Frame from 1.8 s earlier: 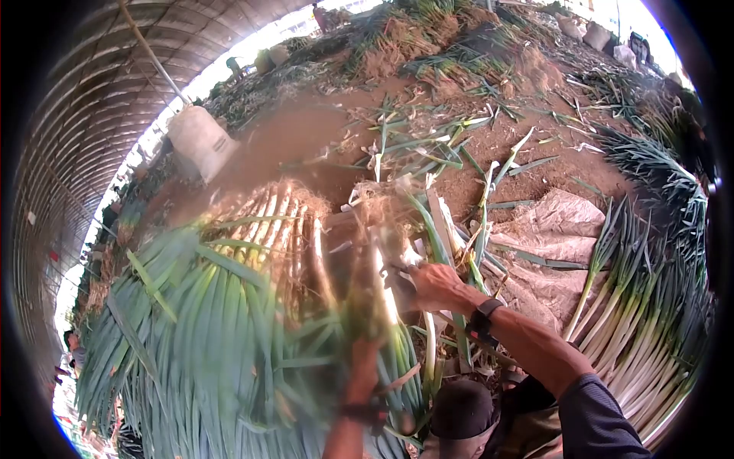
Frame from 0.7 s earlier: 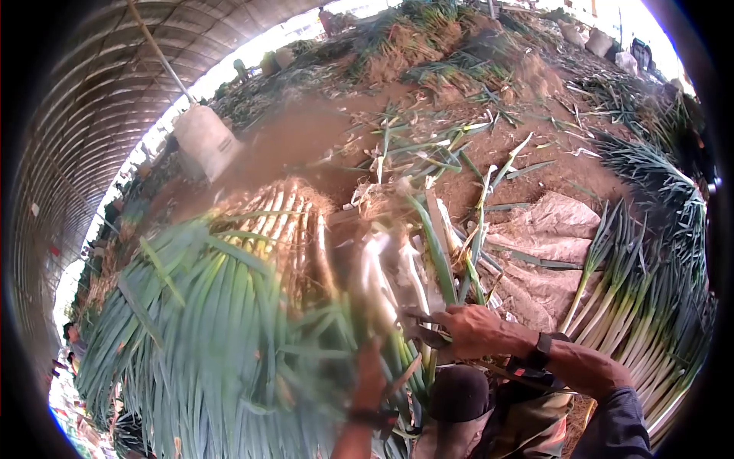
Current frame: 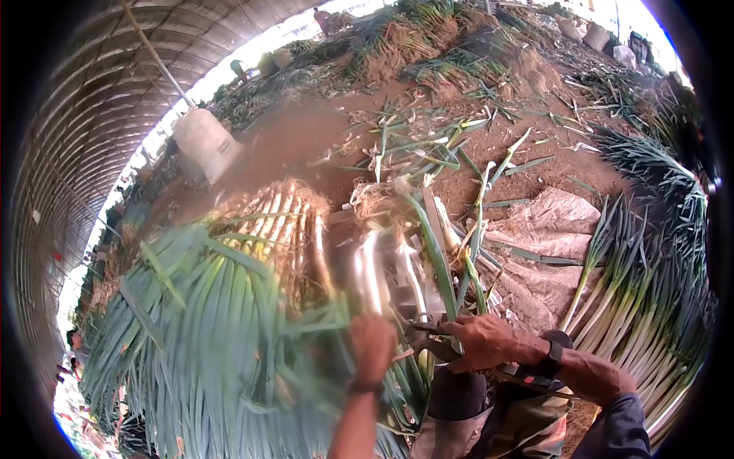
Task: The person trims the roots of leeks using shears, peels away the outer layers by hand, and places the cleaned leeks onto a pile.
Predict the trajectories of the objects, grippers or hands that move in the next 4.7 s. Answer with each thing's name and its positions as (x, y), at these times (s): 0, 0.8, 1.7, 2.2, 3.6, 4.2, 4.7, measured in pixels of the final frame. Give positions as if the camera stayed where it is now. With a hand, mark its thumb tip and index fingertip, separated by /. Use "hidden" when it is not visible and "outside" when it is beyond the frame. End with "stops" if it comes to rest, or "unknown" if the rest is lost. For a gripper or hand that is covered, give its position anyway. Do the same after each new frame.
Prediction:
metal shears: (434, 339) (434, 324) (420, 330) (412, 331) (408, 302) (420, 337) (429, 336)
single leek: (373, 308) (425, 335) (413, 316) stops
single leek: hidden (356, 289) (367, 291) (362, 294) (367, 298) (362, 307) (381, 324)
left hand: (387, 327)/(383, 325) (422, 350)/(408, 339) (381, 322)/(361, 309) (381, 317)/(363, 314) (371, 318)/(370, 318) (373, 323)/(369, 323) (391, 346)/(381, 344)
right hand: (450, 371)/(438, 329) (446, 357)/(447, 316) (433, 356)/(424, 326) (425, 359)/(422, 329) (420, 322)/(408, 301) (434, 366)/(434, 328) (442, 365)/(440, 327)

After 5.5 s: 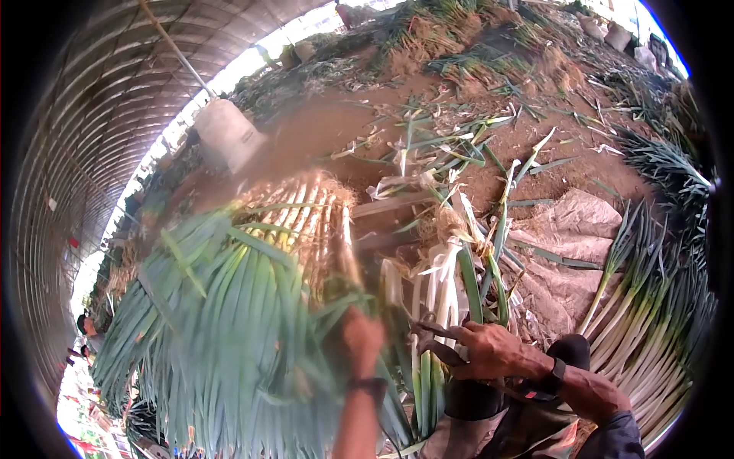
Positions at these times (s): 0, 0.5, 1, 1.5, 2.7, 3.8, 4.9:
metal shears: (442, 343) (432, 369) (416, 344) (404, 306) (472, 323) hidden hidden
single leek: (356, 293) (378, 320) (375, 321) (376, 312) (385, 316) hidden hidden
left hand: (375, 318)/(350, 305) (384, 364)/(367, 352) (390, 343)/(375, 338) (390, 349)/(376, 340) (395, 328)/(381, 319) (433, 332)/(410, 333) (423, 346)/(414, 345)
right hand: (453, 374)/(451, 332) (453, 397)/(446, 363) (435, 371)/(432, 338) (417, 333)/(397, 294) (486, 358)/(488, 312) (458, 322)/(464, 323) (449, 322)/(444, 325)

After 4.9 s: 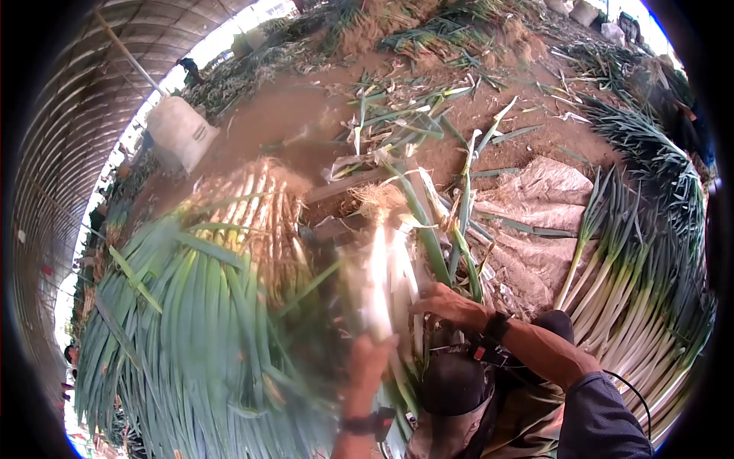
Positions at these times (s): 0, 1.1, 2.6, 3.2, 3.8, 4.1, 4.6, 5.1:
bunch of leeks: (384, 321) (373, 321) (362, 320) (382, 348) (373, 371) (379, 375) (403, 378) (408, 392)
clump of peeled leek skins: hidden hidden hidden hidden hidden hidden (440, 265) (379, 340)
left hand: (393, 338)/(383, 336) (367, 338)/(354, 330) (373, 349)/(359, 341) (386, 384)/(375, 371) (378, 399)/(376, 385) (380, 407)/(381, 385) (414, 412)/(403, 404) (423, 410)/(412, 408)
right hand: (418, 309)/(413, 312) (411, 306)/(399, 304) (397, 319)/(406, 295) (445, 194)/(444, 196) (421, 331)/(397, 304) (424, 282)/(417, 280) (463, 247)/(433, 238) (384, 356)/(363, 318)

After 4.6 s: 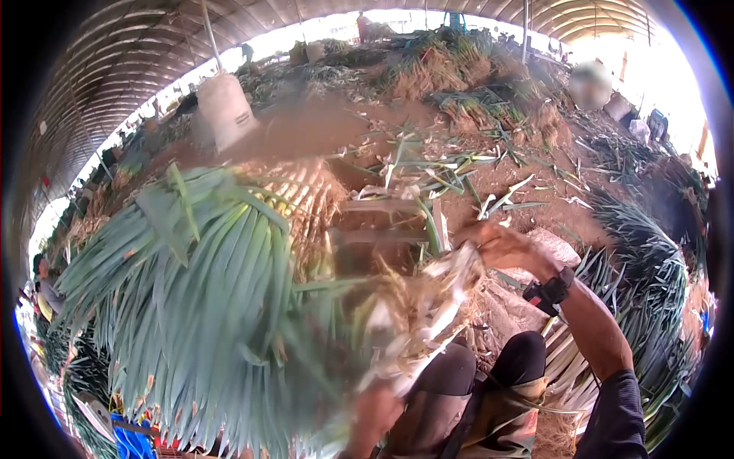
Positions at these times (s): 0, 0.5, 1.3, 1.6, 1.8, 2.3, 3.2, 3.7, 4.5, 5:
bunch of leeks: (396, 367) (405, 371) (393, 398) (352, 393) (344, 380) (348, 376) (387, 370) (382, 370) (387, 386) (389, 390)
clump of peeled leek skins: (453, 270) (388, 324) (440, 261) (464, 269) (456, 306) (347, 109) (348, 156) stops
peeled leek leaf: hidden hidden hidden hidden hidden hidden (385, 291) (398, 260) (365, 268) (365, 268)
left hand: (399, 400)/(389, 392) (410, 398)/(400, 393) (388, 413)/(379, 394) (348, 434)/(345, 410) (341, 423)/(336, 398) (361, 406)/(344, 391) (388, 404)/(371, 384) (375, 413)/(358, 395) (382, 420)/(368, 404) (369, 430)/(366, 415)
right hand: (478, 250)/(457, 243) (398, 327)/(387, 295) (454, 221)/(451, 217) (483, 262)/(480, 258) (462, 300)/(460, 292) (387, 228)/(385, 202) (407, 285)/(396, 275) (437, 214)/(430, 202) (400, 358)/(406, 332) (474, 219)/(470, 214)

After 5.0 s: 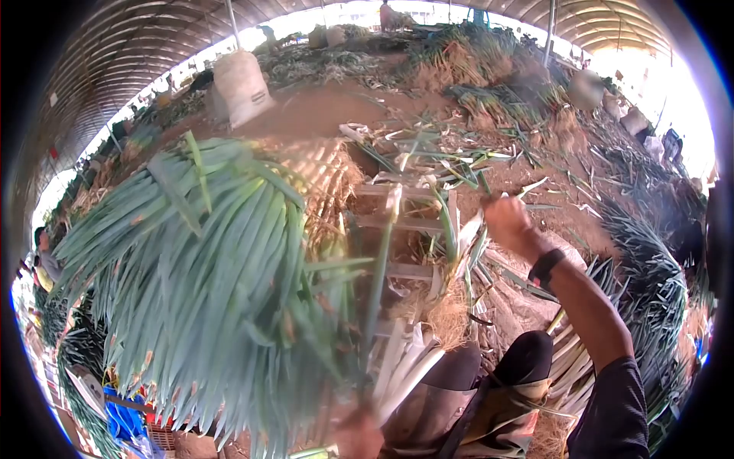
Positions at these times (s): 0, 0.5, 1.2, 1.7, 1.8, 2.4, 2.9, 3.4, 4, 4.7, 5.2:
bunch of leeks: (396, 379) (400, 374) (389, 376) (343, 355) (345, 353) (360, 352) (308, 361) (324, 351) (322, 354) (328, 351) (320, 344)
peeled leek leaf: (468, 235) (446, 239) (446, 239) hidden hidden hidden hidden hidden hidden hidden hidden
long leek leaf with white sheath: hidden hidden hidden hidden hidden (444, 296) (455, 235) hidden hidden hidden hidden
left hand: (372, 419)/(371, 403) (377, 413)/(374, 395) (371, 413)/(363, 399) (349, 403)/(342, 388) (356, 400)/(348, 389) (359, 401)/(356, 389) (301, 416)/(309, 398) (338, 395)/(332, 386) (334, 405)/(333, 393) (341, 413)/(343, 380) (338, 381)/(331, 352)
right hand: (494, 213)/(490, 208) (415, 335)/(426, 325) (484, 223)/(470, 193) (430, 307)/(422, 288) (418, 318)/(410, 308) (432, 241)/(429, 244) (502, 130)/(494, 127) (390, 301)/(380, 284) (436, 250)/(431, 246) (475, 247)/(464, 237) (386, 427)/(368, 422)

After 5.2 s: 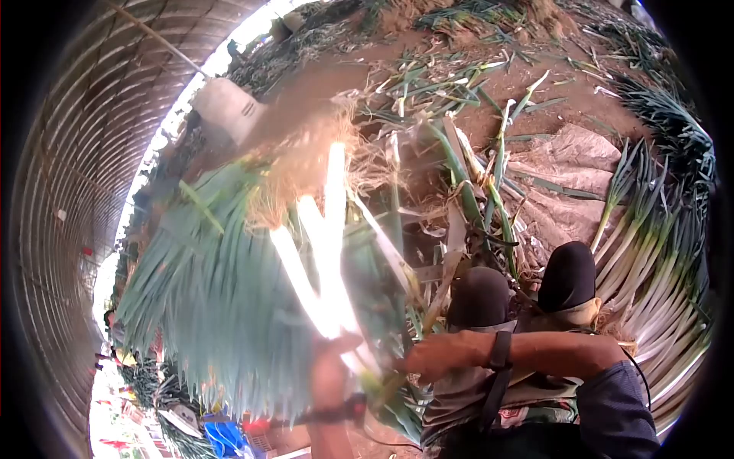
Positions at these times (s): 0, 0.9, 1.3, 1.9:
bunch of leeks: (333, 310) (384, 274) (413, 285) (431, 281)
left hand: (352, 340)/(346, 315) (390, 284)/(383, 264) (375, 313)/(385, 294) (361, 336)/(358, 324)
right hand: (418, 377)/(399, 375) (385, 244)/(346, 266) (415, 247)/(407, 241) (447, 242)/(430, 236)

